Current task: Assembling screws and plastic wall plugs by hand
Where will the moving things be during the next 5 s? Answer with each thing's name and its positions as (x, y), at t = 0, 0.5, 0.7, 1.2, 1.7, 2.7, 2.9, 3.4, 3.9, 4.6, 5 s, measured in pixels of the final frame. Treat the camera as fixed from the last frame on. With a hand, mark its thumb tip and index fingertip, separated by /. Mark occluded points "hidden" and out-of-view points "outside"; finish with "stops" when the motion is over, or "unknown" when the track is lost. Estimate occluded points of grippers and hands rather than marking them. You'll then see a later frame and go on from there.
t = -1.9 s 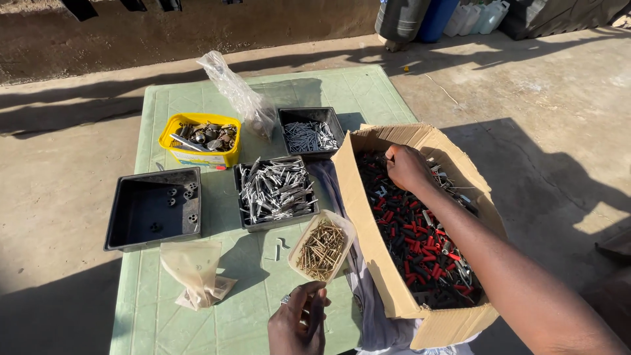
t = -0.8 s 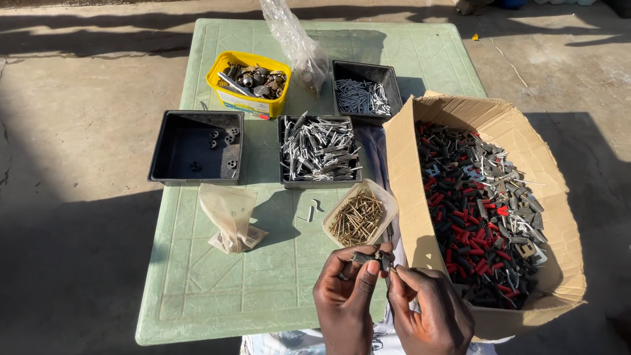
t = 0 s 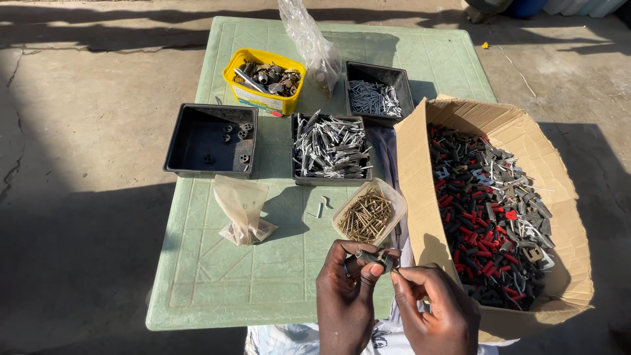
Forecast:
black round plastic insert with brass pins: (385, 261) (376, 262) (398, 271) (387, 272) (393, 277) (396, 285) (395, 290) (387, 285) (402, 279) (394, 298) (397, 295)
left hand: (383, 259)/(376, 254) (378, 266)/(384, 251) (379, 285)/(398, 261) (374, 283)/(394, 257) (387, 279)/(389, 268) (389, 282)/(387, 292) (392, 286)/(381, 280) (389, 276)/(380, 279) (394, 267)/(386, 267) (379, 284)/(376, 283) (388, 281)/(380, 287)
right hand: (399, 272)/(401, 276) (410, 272)/(407, 268) (395, 277)/(400, 249) (479, 259)/(463, 257) (414, 279)/(411, 275) (397, 296)/(393, 267) (392, 294)/(386, 275) (390, 293)/(386, 274) (394, 292)/(396, 262) (397, 308)/(400, 290) (399, 307)/(400, 291)

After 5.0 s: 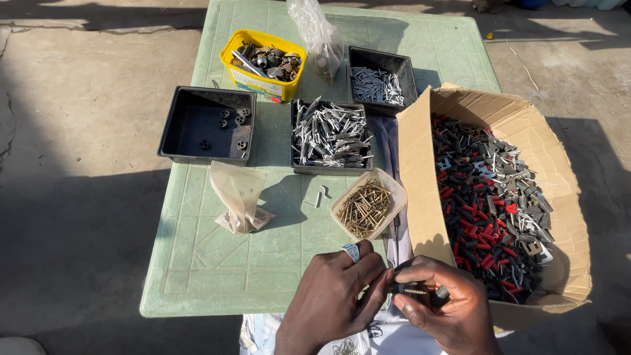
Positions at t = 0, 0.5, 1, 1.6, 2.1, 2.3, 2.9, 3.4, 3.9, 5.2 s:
black round plastic insert with brass pins: (396, 288) (400, 245) (416, 200) (414, 207) (414, 212) (406, 217) (385, 222) (346, 209) hidden hidden
left hand: (387, 274)/(379, 279) (390, 234)/(362, 254) (353, 198)/(351, 205) (365, 203)/(370, 208) (387, 212)/(388, 212) (386, 215)/(387, 218) (384, 226)/(375, 221) (344, 215)/(340, 205) (264, 174)/(264, 175) (314, 227)/(319, 220)
right hand: (398, 300)/(399, 284) (399, 248)/(394, 239) (408, 198)/(405, 192) (409, 214)/(409, 204) (412, 223)/(415, 203) (403, 228)/(404, 209) (394, 231)/(391, 215) (410, 229)/(410, 224) (417, 229)/(409, 229) (485, 164)/(476, 170)

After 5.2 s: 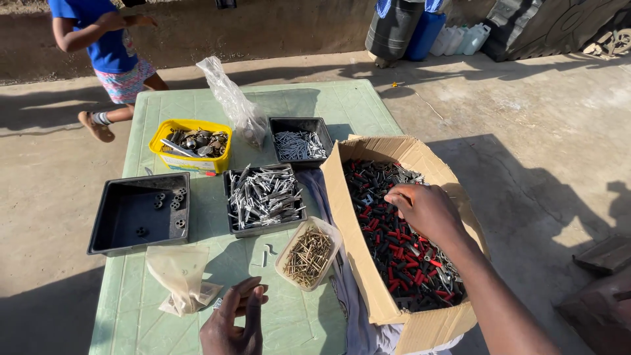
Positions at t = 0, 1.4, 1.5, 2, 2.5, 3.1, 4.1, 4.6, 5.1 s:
black round plastic insert with brass pins: hidden (326, 291) (316, 285) (321, 291) (334, 293) (330, 295) (350, 280) (343, 278) (331, 286)
left hand: (256, 288)/(261, 279) (316, 277)/(324, 273) (304, 276)/(312, 277) (311, 279)/(316, 278) (339, 301)/(329, 290) (321, 291)/(322, 292) (288, 253)/(286, 270) (322, 268)/(326, 270) (331, 284)/(333, 287)
right hand: (392, 195)/(388, 201) (336, 308)/(323, 280) (346, 302)/(336, 275) (339, 301)/(337, 307) (343, 300)/(345, 312) (341, 300)/(345, 311) (345, 286)/(342, 275) (341, 285)/(336, 265) (335, 295)/(329, 280)

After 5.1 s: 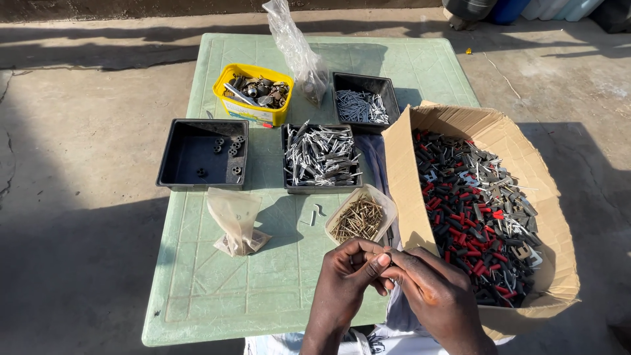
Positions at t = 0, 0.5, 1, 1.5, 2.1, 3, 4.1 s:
black round plastic insert with brass pins: (386, 258) (341, 231) (319, 232) hidden hidden hidden hidden
left hand: (388, 256)/(388, 260) (344, 234)/(341, 231) (321, 240)/(319, 227) (228, 161)/(203, 161) (254, 242)/(259, 244) (312, 267)/(316, 265) (392, 258)/(398, 238)
right hand: (390, 268)/(387, 252) (402, 263)/(398, 257) (402, 252)/(395, 242) (437, 271)/(428, 264) (465, 167)/(454, 168) (418, 147)/(407, 139) (415, 238)/(405, 233)

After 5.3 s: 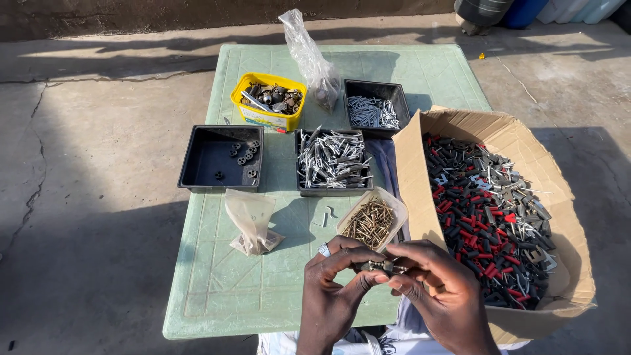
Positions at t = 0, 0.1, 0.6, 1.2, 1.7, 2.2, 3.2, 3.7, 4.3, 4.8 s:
black round plastic insert with brass pins: (387, 266) (390, 269) (394, 267) (408, 276) (408, 293) (429, 280) (422, 262) (417, 265) (403, 270) (404, 267)
dark grey plastic sleeve: (364, 266) (366, 265) hidden hidden hidden (408, 283) (380, 258) hidden hidden hidden
left hand: (388, 274)/(382, 263) (388, 269)/(385, 263) (393, 263)/(386, 268) (397, 275)/(400, 269) (400, 294)/(403, 288) (363, 273)/(364, 269) (390, 262)/(386, 254) (398, 261)/(393, 266) (395, 265)/(389, 267) (406, 270)/(394, 258)
right hand: (392, 279)/(389, 248) (390, 280)/(389, 259) (390, 281)/(393, 265) (406, 290)/(410, 275) (408, 309)/(413, 292) (437, 290)/(430, 275) (423, 276)/(419, 255) (417, 278)/(417, 252) (404, 280)/(399, 261) (409, 277)/(402, 254)

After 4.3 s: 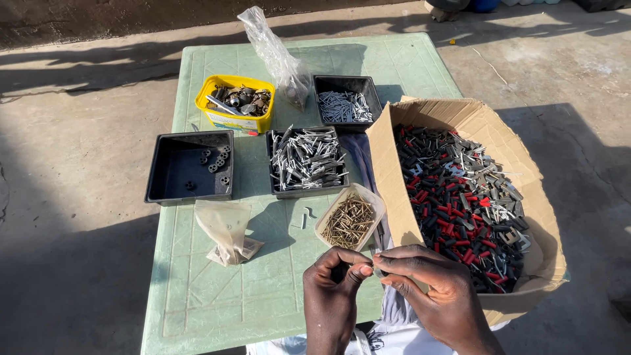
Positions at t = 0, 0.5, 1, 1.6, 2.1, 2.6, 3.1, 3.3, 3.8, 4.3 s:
black round plastic insert with brass pins: (381, 268) (382, 265) (371, 260) (315, 251) (354, 263) (189, 178) hidden hidden hidden hidden
dark grey plastic sleeve: hidden hidden hidden hidden hidden hidden (322, 271) (342, 274) (445, 230) hidden
left hand: (373, 263)/(368, 266) (385, 266)/(372, 256) (381, 263)/(376, 255) (315, 252)/(321, 246) (347, 256)/(346, 246) (186, 172)/(187, 169) (267, 244)/(318, 208) (279, 253)/(335, 206) (273, 266)/(310, 217) (303, 264)/(306, 265)
right hand: (382, 278)/(374, 260) (387, 274)/(378, 253) (395, 269)/(388, 261) (385, 220)/(381, 204) (355, 276)/(345, 246) (391, 272)/(385, 254) (361, 287)/(357, 268) (350, 297)/(351, 262) (450, 243)/(445, 234) (476, 140)/(467, 148)

